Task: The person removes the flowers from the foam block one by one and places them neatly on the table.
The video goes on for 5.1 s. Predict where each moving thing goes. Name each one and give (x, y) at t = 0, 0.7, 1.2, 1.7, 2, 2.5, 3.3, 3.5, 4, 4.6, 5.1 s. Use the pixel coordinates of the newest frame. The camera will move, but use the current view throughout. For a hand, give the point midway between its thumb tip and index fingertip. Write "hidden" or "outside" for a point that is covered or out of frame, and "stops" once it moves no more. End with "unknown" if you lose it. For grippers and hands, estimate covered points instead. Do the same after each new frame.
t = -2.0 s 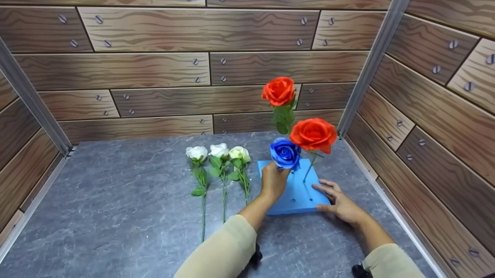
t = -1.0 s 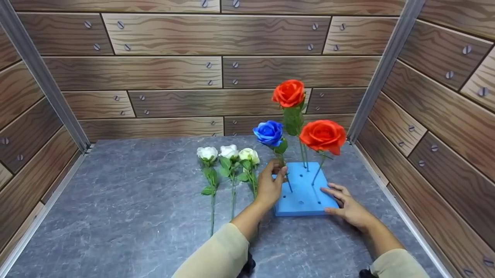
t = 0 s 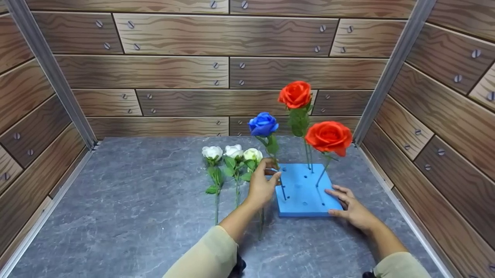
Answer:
blue rose: (272, 150) (262, 154) (251, 159) (238, 163) (232, 166) (216, 172) (192, 177) (190, 180) (191, 186) (190, 186) (186, 186)
left hand: (287, 171) (273, 171) (261, 176) (249, 179) (242, 182) (224, 188) (203, 193) (200, 196) (200, 201) stops

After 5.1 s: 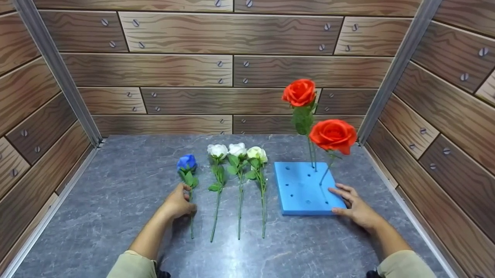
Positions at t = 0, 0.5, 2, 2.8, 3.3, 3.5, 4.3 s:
wide-bloomed red rose: (333, 154) (333, 154) (333, 154) (333, 154) (333, 154) (333, 154) (341, 159)
left hand: (202, 201) (213, 191) (291, 174) (317, 178) (324, 181) (326, 178) (331, 183)

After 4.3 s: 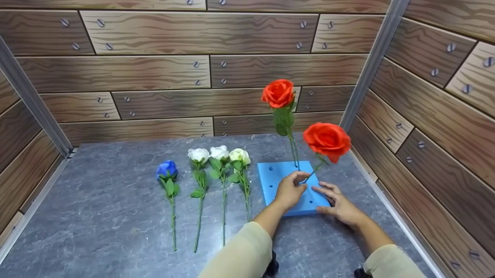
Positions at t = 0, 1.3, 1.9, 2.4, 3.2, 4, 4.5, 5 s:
wide-bloomed red rose: (323, 158) (308, 158) (293, 158) (288, 145) (285, 141) (267, 140) (262, 143) (241, 143)
left hand: (314, 182) (313, 178) (310, 177) (309, 175) (306, 175) (284, 187) (270, 191) (250, 187)

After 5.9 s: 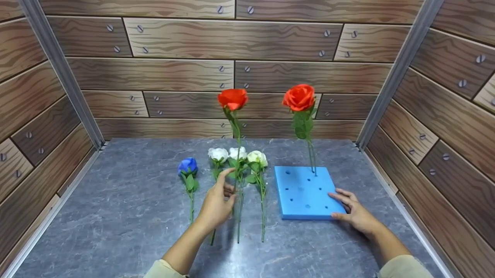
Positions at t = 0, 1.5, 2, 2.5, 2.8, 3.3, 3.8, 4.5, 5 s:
wide-bloomed red rose: (238, 144) (193, 154) (179, 164) (172, 173) (170, 179) (168, 181) (172, 181) stops
left hand: (243, 185) (201, 193) (188, 200) (179, 206) (177, 207) (174, 210) (175, 217) (174, 219) (174, 206)

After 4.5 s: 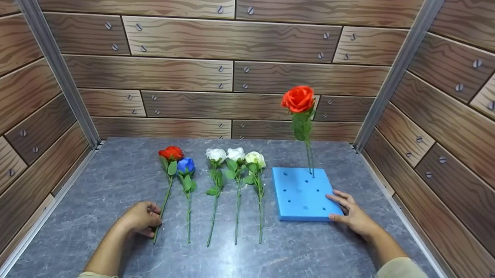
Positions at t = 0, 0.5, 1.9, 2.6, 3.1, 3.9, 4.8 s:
left hand: (171, 220) (171, 207) (210, 177) (243, 174) (268, 176) (297, 180) (316, 172)

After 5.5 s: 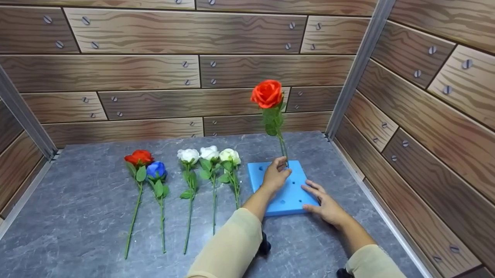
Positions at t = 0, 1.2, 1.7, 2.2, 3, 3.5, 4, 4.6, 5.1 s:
tall leafy red rose: (272, 121) (281, 135) (280, 143) (259, 128) (253, 111) (244, 109) (232, 108) (222, 111) (216, 114)
left hand: (295, 166) (297, 164) (296, 164) (296, 161) (283, 159) (270, 161) (260, 162) (245, 166) (239, 169)

